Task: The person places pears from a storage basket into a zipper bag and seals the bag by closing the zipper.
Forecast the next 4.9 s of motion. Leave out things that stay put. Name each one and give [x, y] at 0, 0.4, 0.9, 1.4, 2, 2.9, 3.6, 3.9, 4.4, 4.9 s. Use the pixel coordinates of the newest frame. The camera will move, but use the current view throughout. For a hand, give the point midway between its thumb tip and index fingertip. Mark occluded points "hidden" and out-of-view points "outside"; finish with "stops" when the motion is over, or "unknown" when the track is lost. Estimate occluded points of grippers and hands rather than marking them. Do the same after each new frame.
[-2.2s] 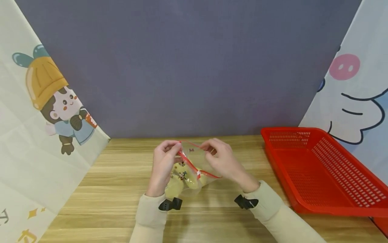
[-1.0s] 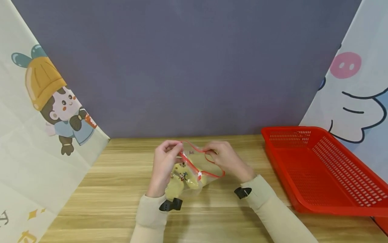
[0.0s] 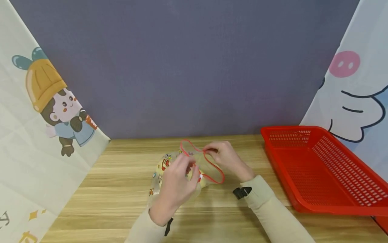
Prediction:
clear zipper bag of pears: [185, 172] [184, 171] [190, 169] [192, 163] [198, 162] [208, 159] [209, 160] [208, 167] stops
left hand: [198, 167] [201, 180] [189, 172] [170, 155] [159, 138] [171, 133] [174, 133] [175, 133] [177, 133] [179, 135]
right hand: [205, 152] [207, 151] [214, 148] [223, 138] [240, 134] [254, 130] [214, 134] [192, 135] [179, 135] [181, 137]

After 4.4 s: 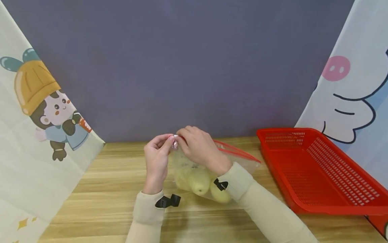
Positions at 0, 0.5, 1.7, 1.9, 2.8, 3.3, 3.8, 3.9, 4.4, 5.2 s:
clear zipper bag of pears: [205, 171] [206, 172] [208, 171] [208, 171] [208, 170] [208, 169] [206, 167] [206, 167] [206, 165] [203, 163]
right hand: [177, 138] [179, 140] [190, 142] [191, 142] [197, 143] [202, 143] [206, 143] [207, 143] [213, 142] [219, 141]

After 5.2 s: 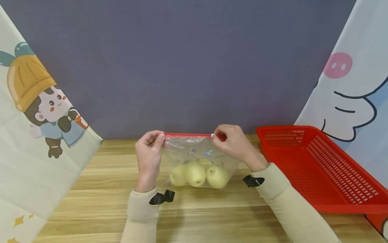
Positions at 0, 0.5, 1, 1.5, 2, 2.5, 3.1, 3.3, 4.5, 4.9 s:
clear zipper bag of pears: [201, 161] [200, 161] [201, 160] [201, 160] [201, 159] [201, 158] [200, 157] [200, 157] [203, 144] [207, 138]
left hand: [165, 134] [165, 134] [165, 134] [164, 135] [164, 134] [164, 134] [162, 134] [162, 134] [168, 117] [175, 118]
right hand: [216, 139] [221, 138] [225, 137] [229, 137] [233, 137] [237, 136] [242, 135] [245, 135] [241, 118] [244, 121]

